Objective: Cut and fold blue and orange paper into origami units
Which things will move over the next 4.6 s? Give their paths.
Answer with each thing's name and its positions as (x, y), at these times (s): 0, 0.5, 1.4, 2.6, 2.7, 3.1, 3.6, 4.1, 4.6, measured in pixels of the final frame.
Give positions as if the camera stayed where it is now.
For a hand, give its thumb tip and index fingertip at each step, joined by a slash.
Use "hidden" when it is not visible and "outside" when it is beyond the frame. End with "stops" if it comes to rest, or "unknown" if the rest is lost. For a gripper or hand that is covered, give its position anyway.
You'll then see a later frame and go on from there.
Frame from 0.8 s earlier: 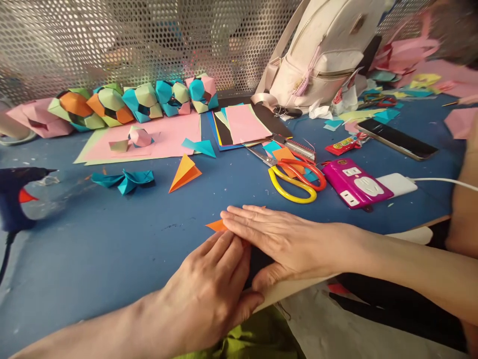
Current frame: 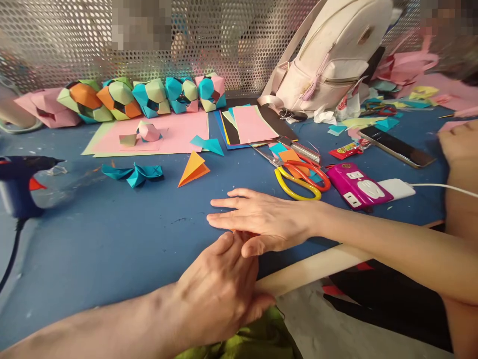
orange square origami paper: hidden hidden (247, 224) (217, 187) (216, 186) (220, 193) (214, 192) (206, 191) (207, 193)
left hand: (276, 294)/(259, 256) (276, 293)/(258, 258) (233, 218)/(236, 215) (203, 181)/(197, 183) (202, 180)/(194, 182) (210, 189)/(200, 186) (211, 188)/(205, 176) (199, 180)/(199, 175) (206, 191)/(207, 174)
right hand: (239, 259)/(211, 224) (243, 273)/(212, 229) (258, 232)/(241, 200) (223, 182)/(216, 159) (222, 183)/(216, 160) (224, 189)/(213, 174) (226, 181)/(218, 167) (215, 183)/(220, 182) (215, 182)/(219, 184)

